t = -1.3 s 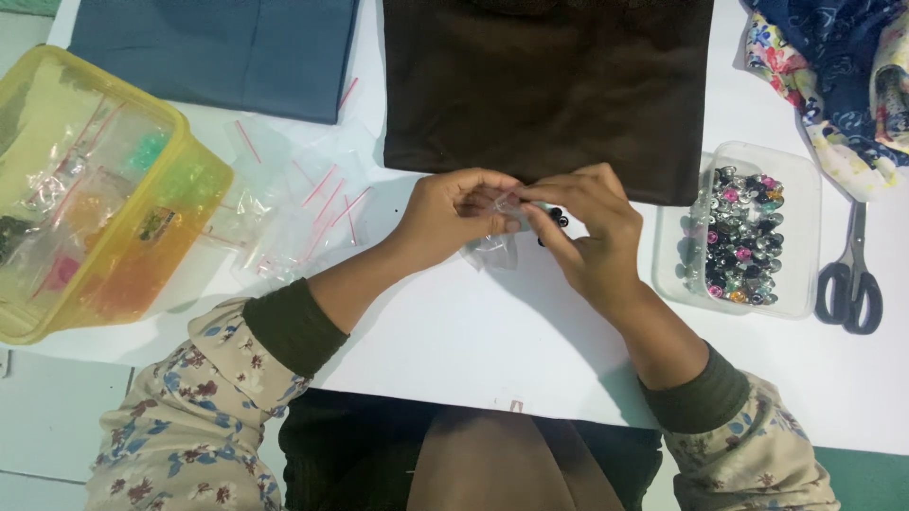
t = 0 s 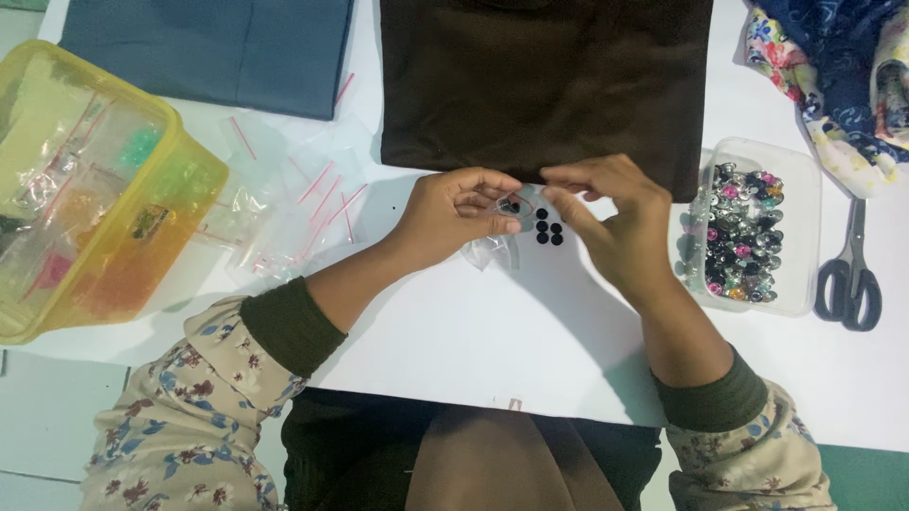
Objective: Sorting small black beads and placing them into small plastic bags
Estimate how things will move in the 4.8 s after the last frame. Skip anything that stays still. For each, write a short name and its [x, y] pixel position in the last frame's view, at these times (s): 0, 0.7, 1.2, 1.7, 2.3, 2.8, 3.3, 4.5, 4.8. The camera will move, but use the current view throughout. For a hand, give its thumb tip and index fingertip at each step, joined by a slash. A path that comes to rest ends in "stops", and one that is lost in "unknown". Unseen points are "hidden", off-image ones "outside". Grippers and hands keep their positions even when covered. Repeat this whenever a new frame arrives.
small black bead: [562, 220] [565, 221] [584, 256] [566, 243] [531, 215] hidden hidden hidden hidden
small black bead: [541, 213] [541, 213] [541, 213] [541, 213] [541, 213] [547, 215] [557, 185] hidden hidden
small black bead: [541, 226] [541, 226] [541, 226] [541, 226] [541, 226] [541, 226] [541, 226] [549, 203] hidden
right hand: [542, 188]/[546, 174] [581, 224]/[570, 213] [578, 229]/[573, 218] [571, 260]/[573, 241] [548, 188]/[558, 175] [553, 218]/[542, 206] [551, 195]/[553, 173] [544, 210]/[549, 196] [534, 202]/[535, 187]

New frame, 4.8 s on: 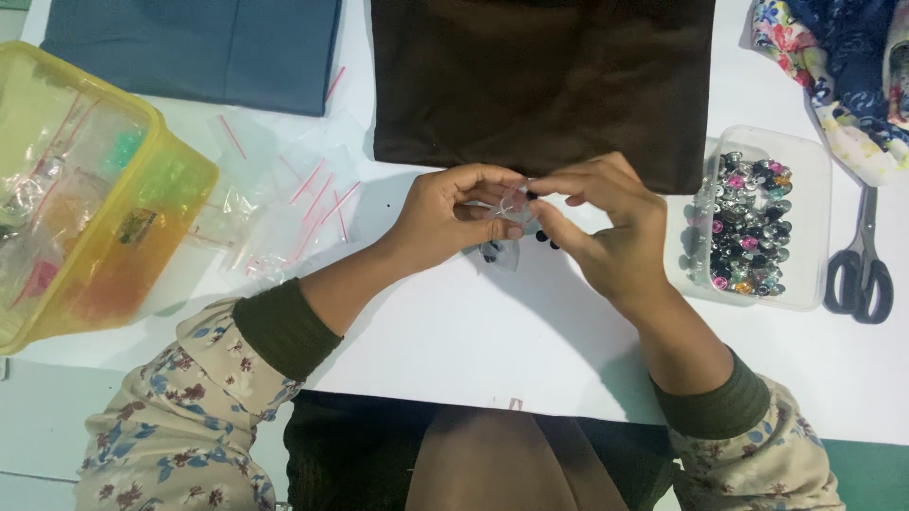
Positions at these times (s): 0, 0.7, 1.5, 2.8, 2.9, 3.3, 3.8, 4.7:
small black bead: [541, 236] [538, 234] [518, 209] hidden hidden hidden hidden hidden
small black bead: [550, 228] [550, 228] hidden [568, 182] [556, 186] hidden hidden hidden
small black bead: [554, 244] [554, 244] [554, 244] [554, 244] [554, 244] [554, 244] [561, 241] [511, 206]
right hand: [528, 199]/[529, 183] [542, 243]/[534, 233] [533, 196]/[536, 181] [563, 191]/[575, 176] [547, 191]/[561, 176] [562, 208]/[560, 198] [565, 255]/[563, 241] [527, 210]/[531, 187]

